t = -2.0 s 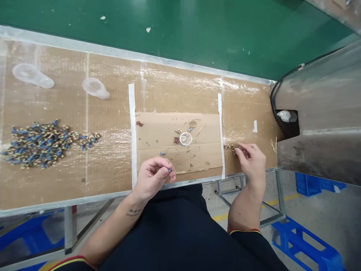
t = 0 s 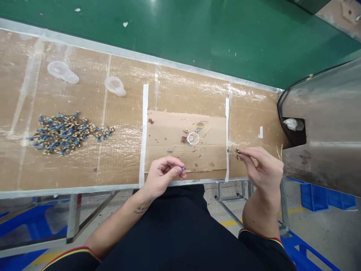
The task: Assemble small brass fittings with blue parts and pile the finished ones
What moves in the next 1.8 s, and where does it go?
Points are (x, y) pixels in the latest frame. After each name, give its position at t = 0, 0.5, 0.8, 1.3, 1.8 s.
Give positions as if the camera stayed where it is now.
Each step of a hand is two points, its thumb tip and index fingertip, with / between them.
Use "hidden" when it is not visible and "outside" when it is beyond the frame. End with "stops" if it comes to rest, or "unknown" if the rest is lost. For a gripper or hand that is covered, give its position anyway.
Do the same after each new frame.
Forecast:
small blue part: (183, 169) (190, 171) stops
small brass fitting: (237, 154) (198, 174) stops
left hand: (183, 166)/(183, 168) (190, 169)/(190, 173) stops
right hand: (237, 153)/(234, 152) (201, 174)/(197, 177) (199, 175)/(195, 178) (199, 174)/(196, 176) (197, 172)/(199, 175)

